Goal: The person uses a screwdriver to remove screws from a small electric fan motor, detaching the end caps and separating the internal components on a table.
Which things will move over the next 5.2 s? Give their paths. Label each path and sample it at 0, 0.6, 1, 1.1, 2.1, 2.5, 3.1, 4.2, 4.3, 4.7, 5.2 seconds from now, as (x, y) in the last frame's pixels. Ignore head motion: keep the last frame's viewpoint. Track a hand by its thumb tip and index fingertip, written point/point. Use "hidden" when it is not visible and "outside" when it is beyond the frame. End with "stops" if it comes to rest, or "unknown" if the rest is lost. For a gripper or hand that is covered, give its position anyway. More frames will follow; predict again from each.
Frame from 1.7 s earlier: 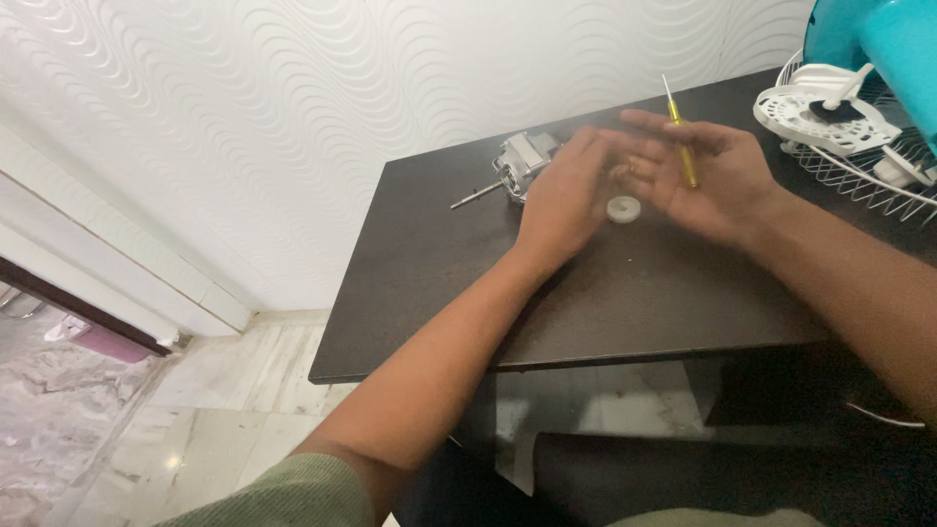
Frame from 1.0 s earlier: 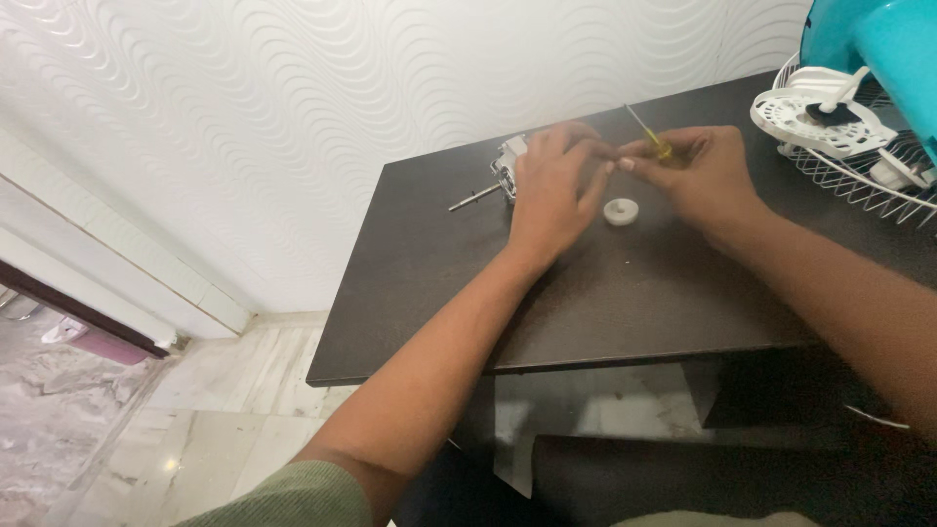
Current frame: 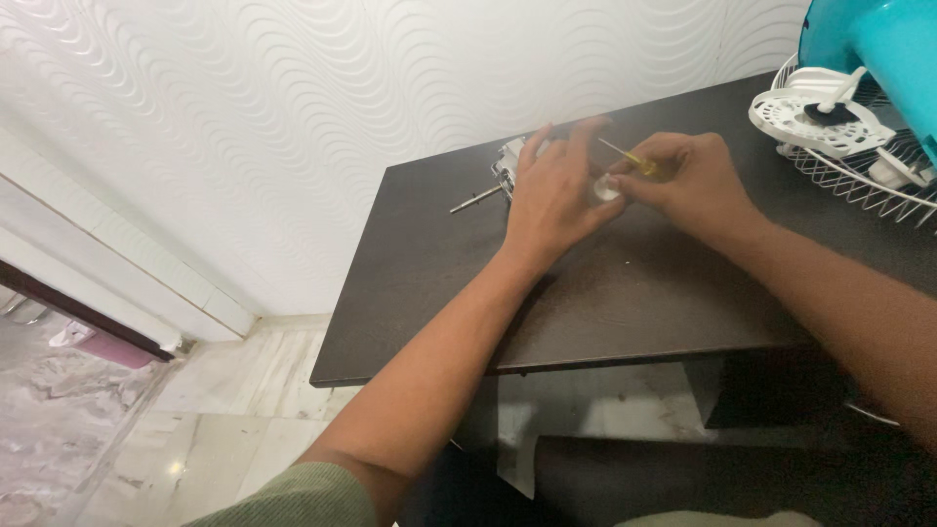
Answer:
yellow-handled screwdriver: (643, 165) (641, 167) (643, 170) (643, 172) (649, 162) (652, 153) (640, 184) (648, 160) (647, 154) (648, 152) (665, 159)
right hand: (616, 184)/(618, 174) (621, 182)/(620, 169) (613, 187)/(622, 173) (610, 191)/(621, 181) (621, 192)/(617, 182) (622, 174)/(621, 163) (619, 205)/(624, 192) (625, 173)/(627, 179) (632, 160)/(631, 177) (644, 152)/(633, 176) (629, 176)/(630, 175)

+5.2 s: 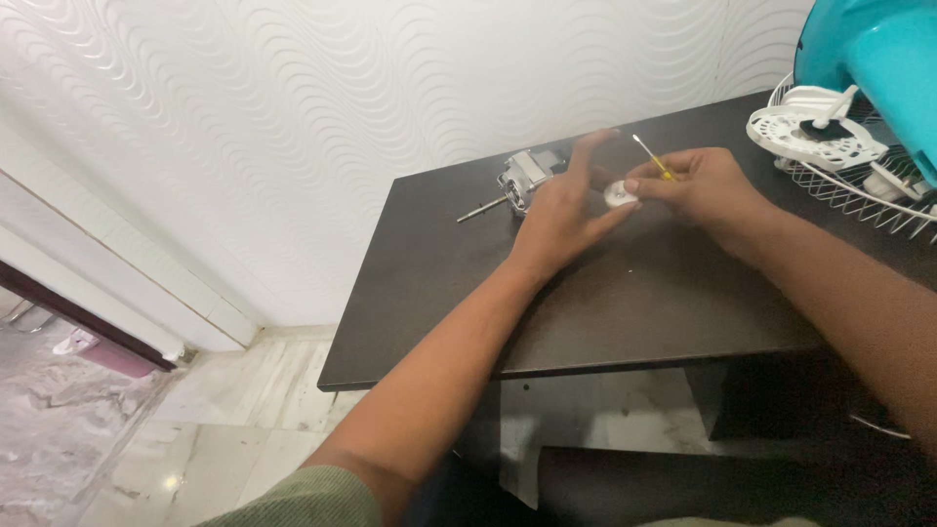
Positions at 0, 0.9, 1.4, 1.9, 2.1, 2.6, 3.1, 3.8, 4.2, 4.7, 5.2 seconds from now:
yellow-handled screwdriver: (665, 171) (668, 180) (819, 112) (812, 126) (817, 119) (617, 173) (620, 185) (617, 183) (604, 193) stops
small white plastic wheel: (619, 193) (639, 200) hidden hidden hidden (817, 150) stops
electric fan motor: (531, 179) (531, 179) (531, 179) (531, 179) (520, 182) (516, 189) (526, 187) (536, 187) stops
left hand: (634, 208)/(608, 130) (655, 219)/(624, 125) (628, 187)/(594, 127) (583, 168)/(558, 124) (565, 169)/(541, 132) (570, 216)/(532, 161) (554, 221)/(541, 164) (550, 225)/(552, 159) (558, 209)/(551, 159) (558, 207)/(558, 160) (563, 207)/(562, 161)
right hand: (630, 187)/(631, 186) (639, 213)/(663, 193) (783, 150)/(822, 120) (793, 154)/(822, 140) (781, 141)/(818, 120) (627, 168)/(624, 158) (612, 193)/(618, 180) (609, 191)/(611, 179) (598, 203)/(597, 185) (600, 201)/(601, 189) (606, 196)/(607, 189)

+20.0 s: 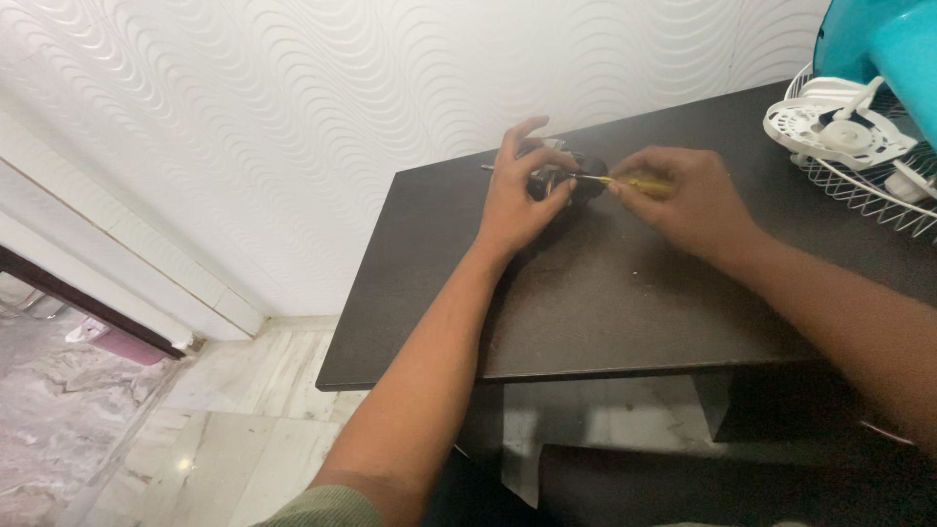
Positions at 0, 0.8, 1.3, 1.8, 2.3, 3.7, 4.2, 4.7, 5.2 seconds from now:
left hand: (571, 187)/(571, 165) (569, 189)/(562, 165) (570, 187)/(567, 168) (570, 188)/(566, 159) (572, 189)/(569, 164) (571, 193)/(577, 149) (568, 188)/(574, 144) (571, 186)/(570, 168) (572, 179)/(572, 166)

